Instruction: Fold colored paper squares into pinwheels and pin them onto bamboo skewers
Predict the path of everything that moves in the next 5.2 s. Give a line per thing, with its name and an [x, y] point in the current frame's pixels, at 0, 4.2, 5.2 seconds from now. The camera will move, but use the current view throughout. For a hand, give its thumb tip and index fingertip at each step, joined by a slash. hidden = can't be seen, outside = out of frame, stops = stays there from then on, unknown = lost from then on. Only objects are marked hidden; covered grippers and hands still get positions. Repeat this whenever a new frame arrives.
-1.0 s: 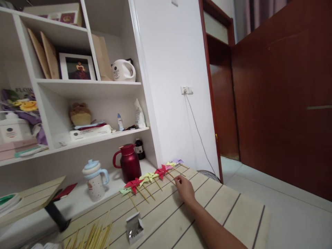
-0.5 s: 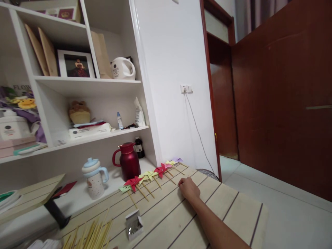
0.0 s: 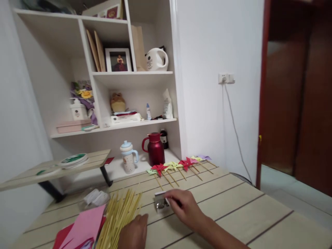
pink paper square with diagonal slits: [85, 227] [161, 220] [154, 215]
left hand: [142, 223]/[148, 218] [152, 221]/[148, 219] [147, 211]/[145, 199]
right hand: [172, 200]/[164, 198] [167, 199]/[169, 202] [167, 207]/[158, 197]

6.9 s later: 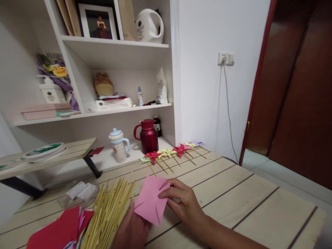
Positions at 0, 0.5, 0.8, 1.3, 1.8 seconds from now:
pink paper square with diagonal slits: [152, 199] [150, 200] [147, 200] [144, 202] [147, 202]
left hand: [135, 201]/[147, 190] [141, 201]/[147, 186] [142, 199]/[145, 185] [148, 205]/[148, 200] [149, 218]/[144, 204]
right hand: [164, 196]/[158, 198] [161, 199]/[154, 200] [162, 201]/[152, 196] [157, 206]/[154, 209] [156, 205]/[156, 207]

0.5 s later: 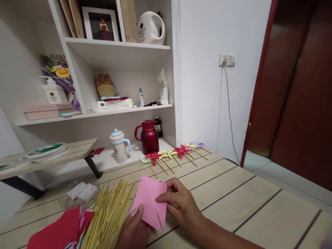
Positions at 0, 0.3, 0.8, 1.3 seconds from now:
left hand: [142, 202]/[148, 187] [143, 200]/[145, 186] [149, 206]/[149, 201] [150, 219]/[145, 205]
right hand: [162, 200]/[155, 201] [163, 202]/[153, 197] [158, 207]/[155, 210] [157, 207]/[157, 208]

